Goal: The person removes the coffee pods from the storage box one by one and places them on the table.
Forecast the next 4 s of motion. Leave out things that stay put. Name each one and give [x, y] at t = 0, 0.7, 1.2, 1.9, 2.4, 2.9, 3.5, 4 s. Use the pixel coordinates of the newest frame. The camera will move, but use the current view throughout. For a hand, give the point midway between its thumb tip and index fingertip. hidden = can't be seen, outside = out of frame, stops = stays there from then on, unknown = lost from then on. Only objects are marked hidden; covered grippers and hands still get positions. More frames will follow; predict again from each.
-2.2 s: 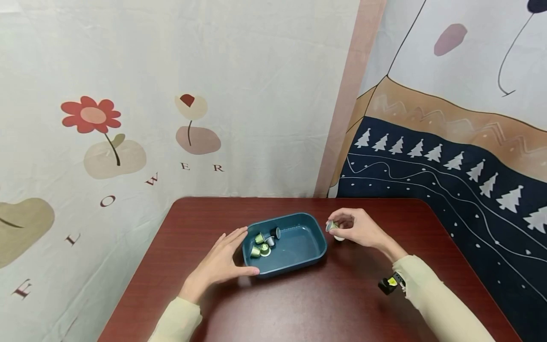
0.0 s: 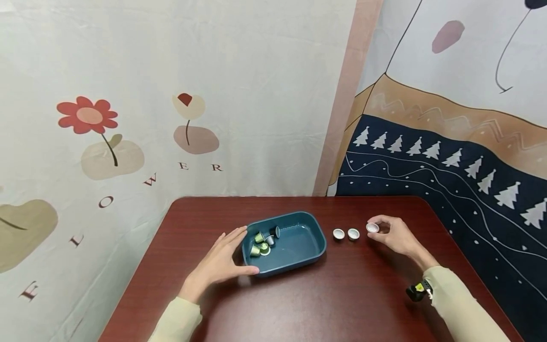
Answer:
right hand: [361, 231] [359, 238] [358, 237] [357, 235] [356, 234] [357, 231] [351, 221] [336, 218]

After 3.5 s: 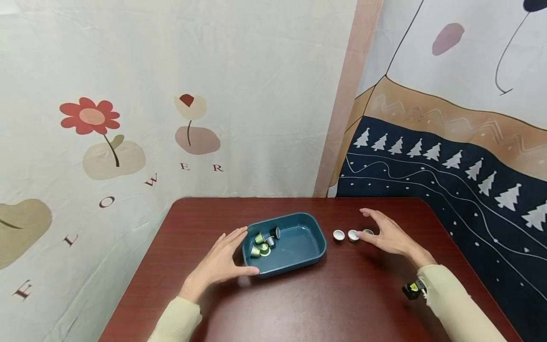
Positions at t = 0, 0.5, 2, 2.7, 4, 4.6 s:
right hand: [352, 222] [336, 219] [293, 224] [272, 234] [260, 244] [264, 254]

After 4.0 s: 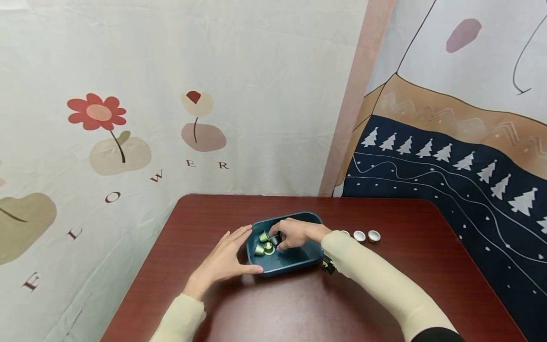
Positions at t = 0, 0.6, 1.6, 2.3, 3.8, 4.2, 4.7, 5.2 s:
silver-gray coffee pod: [274, 240] [279, 245] [283, 239] [291, 234] [308, 226] [316, 226] [328, 225] [344, 227]
right hand: [265, 243] [268, 253] [273, 241] [277, 235] [296, 230] [303, 229] [316, 228] [331, 229]

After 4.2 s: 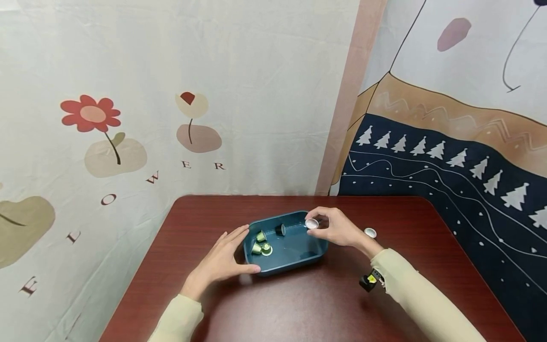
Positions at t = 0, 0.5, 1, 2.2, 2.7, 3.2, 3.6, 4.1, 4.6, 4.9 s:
silver-gray coffee pod: [312, 224] [323, 224] [339, 224] [376, 224] [385, 226] [386, 230] stops
right hand: [299, 228] [312, 227] [327, 228] [363, 226] [373, 227] [374, 232] stops

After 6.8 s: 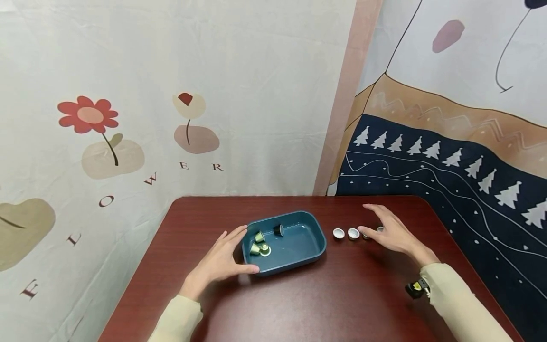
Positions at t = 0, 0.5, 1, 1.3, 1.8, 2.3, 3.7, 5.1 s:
right hand: [355, 217] [336, 214] [316, 213] [304, 215] [289, 219] [281, 226] [267, 240] [270, 240]

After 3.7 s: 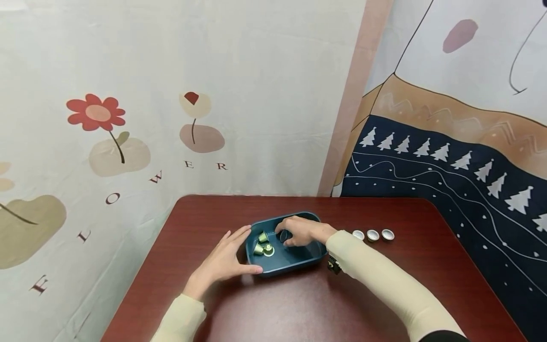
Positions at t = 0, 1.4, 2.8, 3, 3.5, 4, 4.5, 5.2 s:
black coffee pod: [283, 235] [285, 240] [287, 233] [288, 232] [293, 228] [300, 227] [311, 229] [338, 231]
right hand: [271, 240] [274, 240] [275, 234] [277, 234] [281, 231] [290, 231] [301, 232] [328, 233]

